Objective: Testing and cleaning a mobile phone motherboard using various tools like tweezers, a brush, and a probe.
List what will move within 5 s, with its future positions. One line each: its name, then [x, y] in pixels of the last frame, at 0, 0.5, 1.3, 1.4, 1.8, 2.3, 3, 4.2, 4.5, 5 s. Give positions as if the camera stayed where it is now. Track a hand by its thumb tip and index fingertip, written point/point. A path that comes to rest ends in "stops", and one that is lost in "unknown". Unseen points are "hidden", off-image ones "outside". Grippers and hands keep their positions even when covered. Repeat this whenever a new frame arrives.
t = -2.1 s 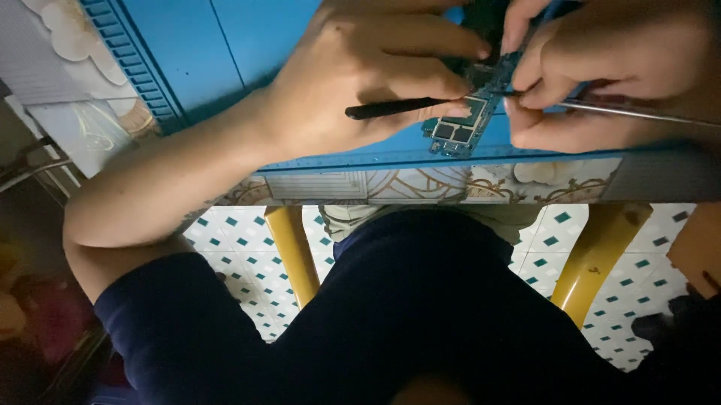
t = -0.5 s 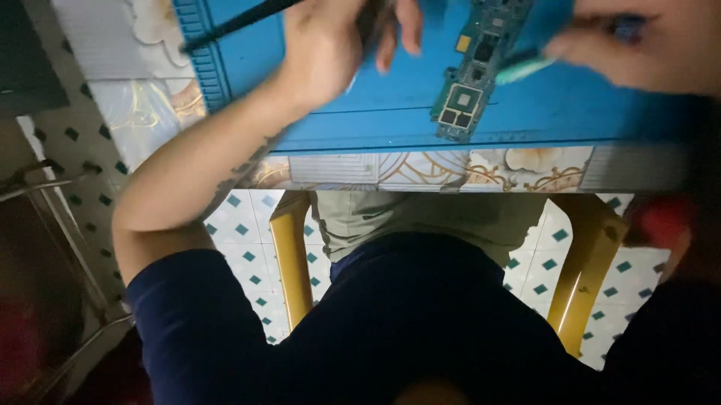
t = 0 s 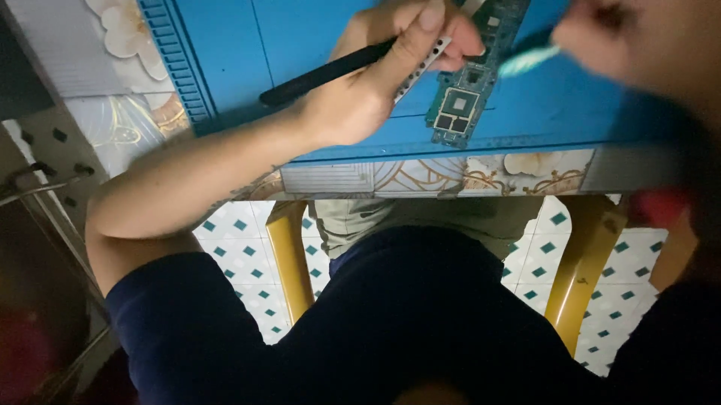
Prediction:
black tweezers: [336, 70] [362, 69] [359, 72] [350, 71] [359, 72] [353, 74] [350, 80] [359, 79] stops
green and white toothbrush: [614, 29] [613, 27] [586, 30] outside [586, 58] outside [577, 31] [605, 45] [596, 43] [621, 4]
left hand: [430, 25]/[472, 51] [450, 24]/[487, 49] [443, 34]/[480, 52] [443, 31]/[480, 50] [448, 34]/[483, 52] [441, 33]/[477, 48] [437, 26]/[473, 40] [444, 25]/[476, 42] [443, 27]/[479, 40] [444, 32]/[479, 47]
right hand: [544, 42]/[561, 51] [528, 24]/[571, 50] [522, 31]/[543, 46] outside/[582, 14] [505, 46]/[552, 70] outside/[599, 9] [520, 26]/[563, 48] [500, 66]/[551, 102] [491, 53]/[546, 92] [531, 21]/[546, 17]

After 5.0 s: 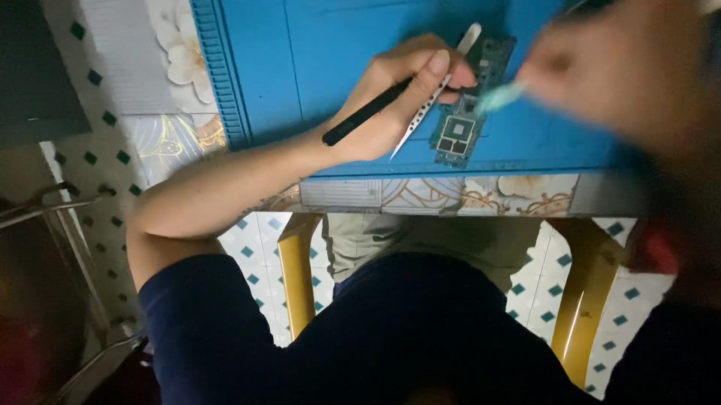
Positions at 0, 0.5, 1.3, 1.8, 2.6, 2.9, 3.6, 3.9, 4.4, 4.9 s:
black tweezers: [374, 108] [373, 106] [363, 106] [353, 109] [336, 110] [339, 112] [358, 128] [368, 109] [381, 83] [394, 56]
silver perforated tweezers: [436, 92] [437, 92] [438, 85] [434, 70] [425, 78] [430, 80] [435, 77] [443, 55] hidden hidden
green and white toothbrush: [591, 54] [609, 25] [588, 75] [582, 66] hidden hidden hidden hidden hidden hidden
phone motherboard: [474, 101] [474, 102] [471, 101] [473, 90] [472, 91] [472, 89] [472, 96] [476, 87] stops
left hand: [440, 69]/[471, 83] [443, 68]/[472, 83] [441, 63]/[468, 83] [423, 52]/[456, 73] [410, 54]/[452, 79] [413, 59]/[456, 80] [427, 71]/[462, 69] [455, 88]/[470, 50] [440, 78]/[417, 41] [443, 55]/[444, 47]
right hand: [517, 67]/[531, 63] [541, 25]/[568, 40] [497, 93]/[532, 108] [517, 48]/[559, 76] [464, 75]/[485, 56] [465, 59]/[484, 50] [546, 26]/[562, 61] [457, 139]/[467, 123] [540, 24]/[557, 1] unknown

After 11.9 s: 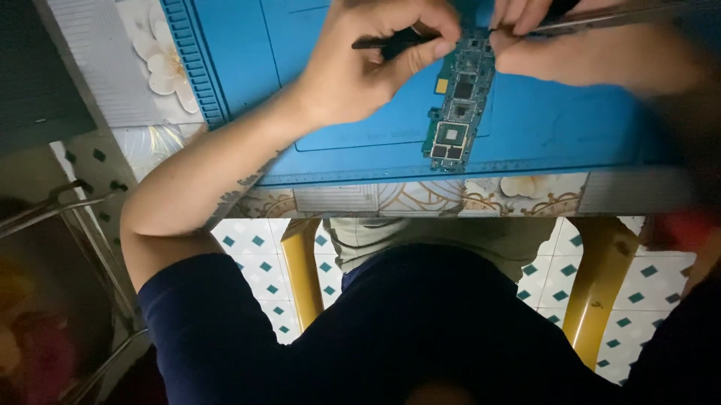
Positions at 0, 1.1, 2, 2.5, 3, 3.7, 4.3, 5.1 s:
thin metal probe: [597, 21] [599, 20] [600, 24] [601, 23] [605, 22] [606, 22] [607, 20] [613, 14]
left hand: [451, 47]/[450, 44] [451, 45]/[452, 41] [447, 39]/[449, 33] [451, 44]/[452, 42] [448, 38]/[452, 31] [448, 40]/[453, 30] stops

